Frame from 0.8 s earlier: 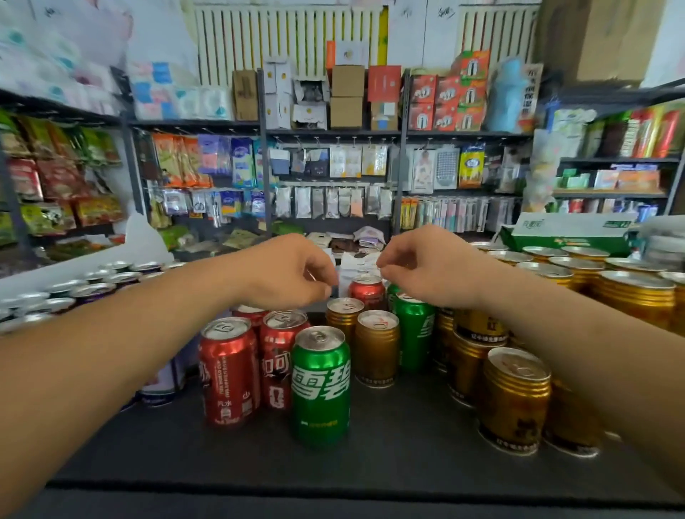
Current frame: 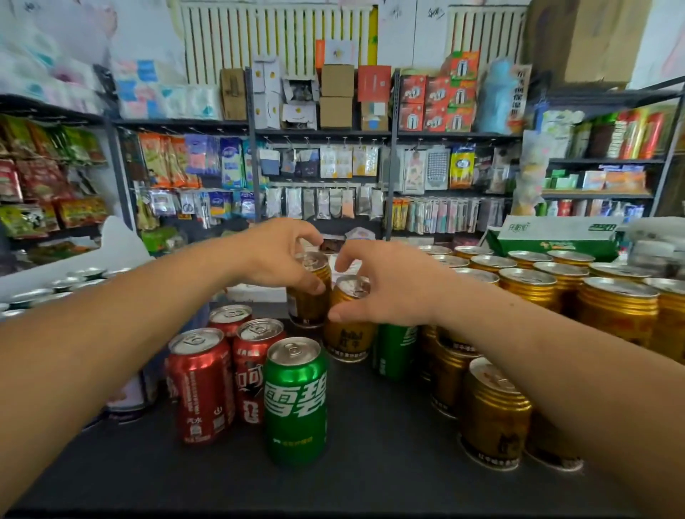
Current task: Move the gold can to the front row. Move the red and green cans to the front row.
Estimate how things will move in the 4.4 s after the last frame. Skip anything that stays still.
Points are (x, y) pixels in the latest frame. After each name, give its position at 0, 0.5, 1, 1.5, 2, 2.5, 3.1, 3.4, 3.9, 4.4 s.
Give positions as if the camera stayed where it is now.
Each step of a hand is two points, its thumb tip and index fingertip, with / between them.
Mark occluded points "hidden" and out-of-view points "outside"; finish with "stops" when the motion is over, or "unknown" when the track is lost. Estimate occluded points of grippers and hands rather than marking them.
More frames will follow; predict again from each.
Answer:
gold Red Bull can: (308, 291) (458, 249) (525, 339) (511, 343) (517, 343) (516, 343) (511, 342) (511, 335) stops
gold Red Bull can: (350, 320) (576, 263) (604, 342) (593, 346) (592, 346) (587, 346) (574, 341) (577, 333) stops
green Sprite can: (295, 400) (295, 400) (295, 400) (295, 400) (295, 400) (295, 400) (295, 400) (295, 400) (295, 400) (357, 382)
red Coca-Cola can: (256, 369) (256, 369) (256, 369) (256, 369) (256, 369) (256, 369) (256, 369) (256, 369) (256, 369) (274, 368)
left hand: (326, 291)/(324, 244) (513, 211)/(461, 201) (595, 334)/(534, 277) (550, 341)/(538, 283) (572, 326)/(558, 304) (569, 329)/(565, 319) (557, 331)/(569, 323) (555, 312)/(553, 300) (227, 319)/(246, 300) (273, 366)/(309, 308)
right hand: (325, 316)/(333, 269) (553, 242)/(527, 199) (588, 332)/(551, 273) (586, 335)/(558, 290) (600, 332)/(565, 283) (587, 326)/(593, 307) (589, 325)/(574, 301) (603, 279)/(585, 263) (252, 394)/(273, 332) (337, 363)/(331, 318)

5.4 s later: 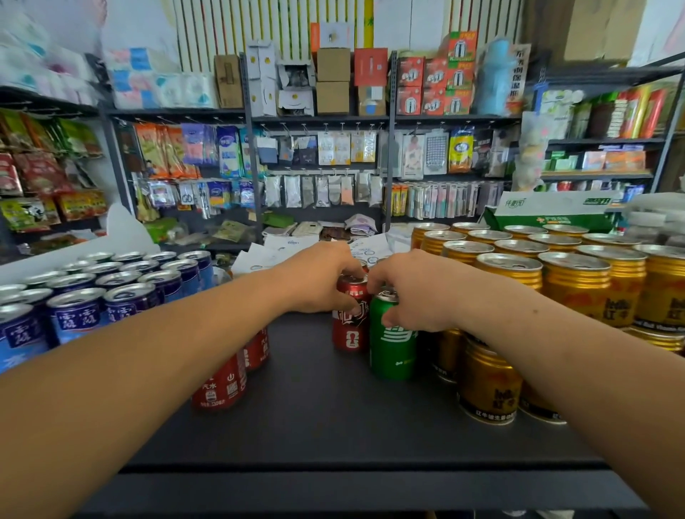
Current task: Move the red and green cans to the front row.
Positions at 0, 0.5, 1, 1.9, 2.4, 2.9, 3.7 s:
green Sprite can: (393, 336) (394, 314) stops
red Coca-Cola can: (351, 314) (348, 298) (348, 298) (348, 298) (348, 298) (348, 298) hidden
red Coca-Cola can: (219, 380) (219, 380) (191, 368) (346, 346) (342, 339) (346, 338) (382, 373)
red Coca-Cola can: (255, 348) (255, 348) (249, 336) (404, 374) (389, 370) (397, 373) (439, 399)
left hand: (362, 309)/(362, 285) (224, 311)/(209, 298) (227, 345)/(206, 301) (351, 329)/(359, 297) (338, 326)/(344, 289) (345, 326)/(348, 283) (417, 348)/(420, 330)
right hand: (380, 318)/(365, 285) (254, 302)/(231, 271) (254, 326)/(235, 289) (393, 358)/(383, 313) (383, 355)/(374, 311) (389, 356)/(386, 313) (468, 387)/(461, 351)

